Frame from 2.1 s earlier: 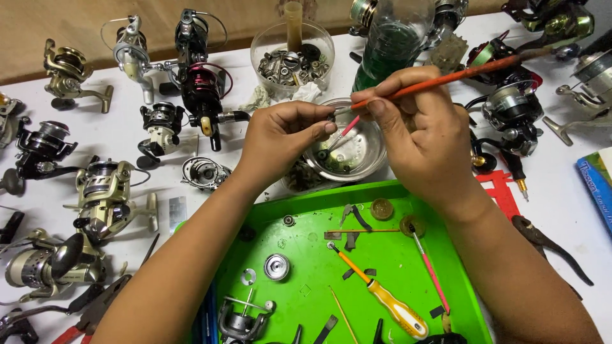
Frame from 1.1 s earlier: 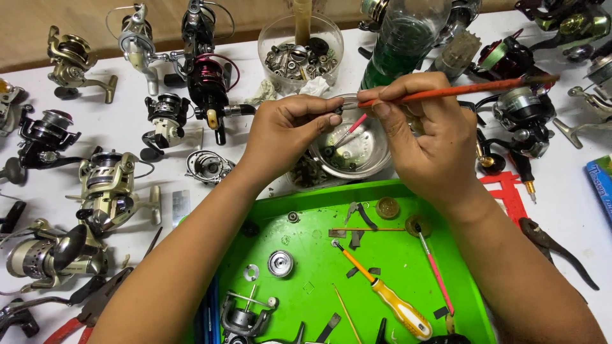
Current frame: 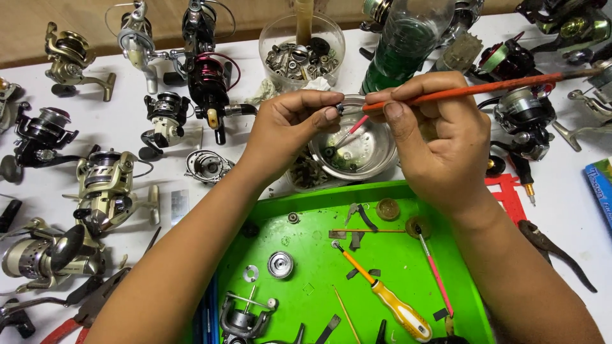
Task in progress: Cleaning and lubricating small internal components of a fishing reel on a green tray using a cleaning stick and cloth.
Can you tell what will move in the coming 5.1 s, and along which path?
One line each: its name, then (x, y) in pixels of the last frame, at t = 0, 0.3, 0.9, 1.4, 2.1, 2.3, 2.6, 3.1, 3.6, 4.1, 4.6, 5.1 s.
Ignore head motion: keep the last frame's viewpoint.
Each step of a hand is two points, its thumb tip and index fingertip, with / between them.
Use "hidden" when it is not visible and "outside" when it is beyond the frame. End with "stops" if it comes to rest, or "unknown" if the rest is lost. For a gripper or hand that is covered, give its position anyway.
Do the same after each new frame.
orange-red paintbrush: (469, 91) (470, 92) (470, 89) (468, 92) (465, 85) (408, 91) (376, 121) (397, 110) (437, 108) (423, 125) (428, 135) (426, 139)
small dark reel bearing: (339, 108) (340, 110) (338, 107) (336, 105) (337, 105) (336, 107) (336, 109) (331, 113) (338, 123) (340, 130) stops
left hand: (335, 114)/(340, 99) (333, 116)/(339, 102) (331, 110)/(340, 101) (331, 108)/(342, 101) (330, 108)/(341, 101) (333, 113)/(334, 103) (337, 111)/(336, 104) (335, 123)/(335, 105) (339, 131)/(341, 118) (337, 138)/(342, 123) (342, 139)/(345, 125) (341, 138)/(347, 125)
right hand: (394, 101)/(398, 96) (396, 103)/(400, 98) (399, 97)/(408, 96) (392, 100)/(399, 98) (399, 93)/(405, 89) (376, 115)/(374, 112) (356, 139)/(350, 133) (370, 122)/(369, 120) (378, 119)/(389, 113) (370, 127)/(379, 125) (371, 128)/(383, 132) (367, 131)/(378, 135)

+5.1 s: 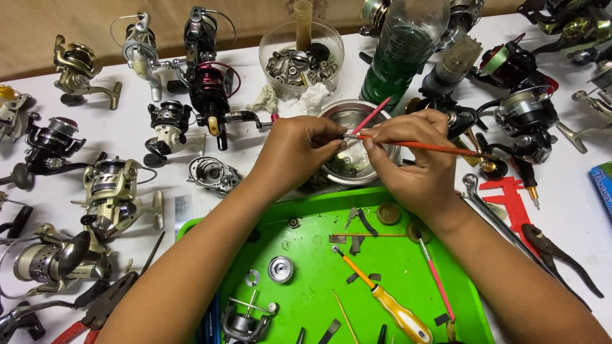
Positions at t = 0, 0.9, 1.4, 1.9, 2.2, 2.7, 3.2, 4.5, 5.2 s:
orange-red paintbrush: (421, 145) (448, 129) (387, 122) (362, 144) stops
small dark reel bearing: (341, 137) (342, 133) (337, 132) (338, 132) (339, 131) (336, 126) (336, 121) (339, 123) (341, 123)
thin wooden stick: (346, 318) (346, 318) (346, 318) (346, 318) (346, 318) (352, 327) (418, 84) (409, 111) (415, 111)
left hand: (340, 143)/(345, 130) (340, 143)/(344, 124) (338, 142)/(344, 119) (341, 140)/(342, 130) (340, 139)/(344, 125) (341, 135)/(339, 125) (339, 130)/(339, 115) stops
right hand: (364, 137)/(375, 141) (394, 126)/(402, 127) (383, 118)/(412, 86) (465, 148)/(467, 139) (370, 311)/(363, 313) (347, 296)/(354, 296) (384, 96)/(391, 88) (369, 121)/(372, 117) (374, 121)/(378, 115)

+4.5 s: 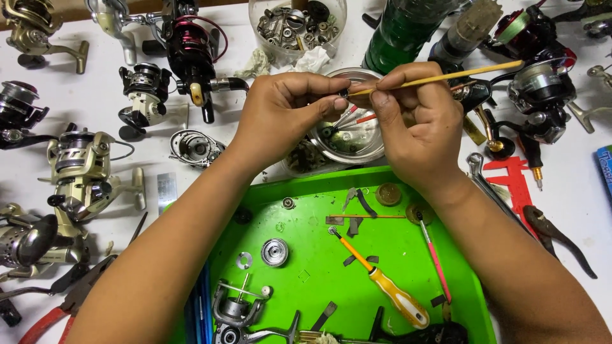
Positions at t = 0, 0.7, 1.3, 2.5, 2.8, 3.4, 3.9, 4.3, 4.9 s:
thin wooden stick: (435, 78) (442, 78) (440, 82) (446, 83) (448, 83) (445, 89) (449, 88) (445, 94) (442, 97)

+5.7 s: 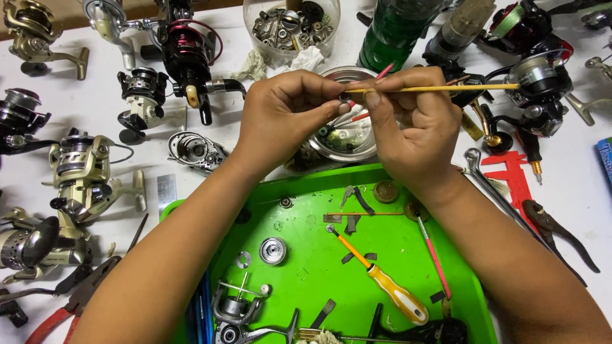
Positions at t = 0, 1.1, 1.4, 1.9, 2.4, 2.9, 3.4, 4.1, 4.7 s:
thin wooden stick: (432, 89) (408, 111) (409, 114) (408, 108) (407, 104) (409, 104) (401, 111) (404, 101) (405, 99)
right hand: (373, 93)/(379, 87) (360, 102)/(363, 100) (368, 106)/(366, 106) (362, 106)/(363, 103) (361, 101)/(361, 98) (364, 100)/(363, 97) (359, 104)/(359, 101) (360, 101)/(358, 98) (358, 100)/(360, 96)

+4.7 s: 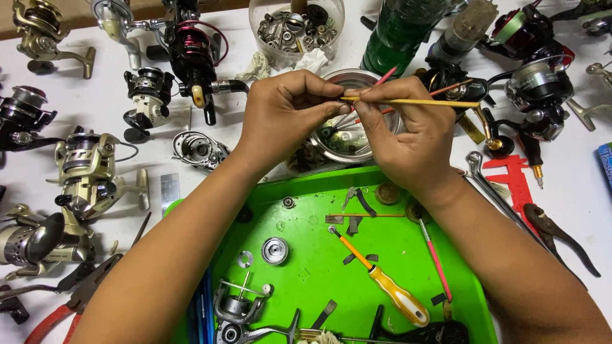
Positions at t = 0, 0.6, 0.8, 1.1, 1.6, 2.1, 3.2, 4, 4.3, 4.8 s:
thin wooden stick: (409, 101) (406, 113) (402, 117) (409, 111) (419, 107) (416, 104) (409, 111) (407, 112) (406, 117) (399, 119)

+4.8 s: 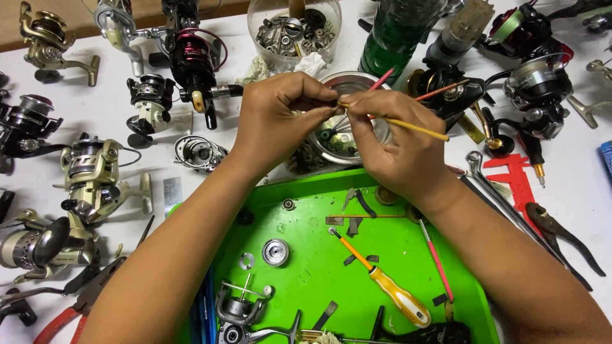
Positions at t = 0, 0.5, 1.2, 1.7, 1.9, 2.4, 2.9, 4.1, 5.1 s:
left hand: (338, 110)/(330, 100) (339, 110)/(330, 103) (338, 106)/(328, 101) (341, 109)/(342, 93) (340, 109)/(344, 89) (340, 109)/(341, 94) (342, 112)/(337, 99) (342, 112)/(330, 104) (339, 109)/(325, 105)

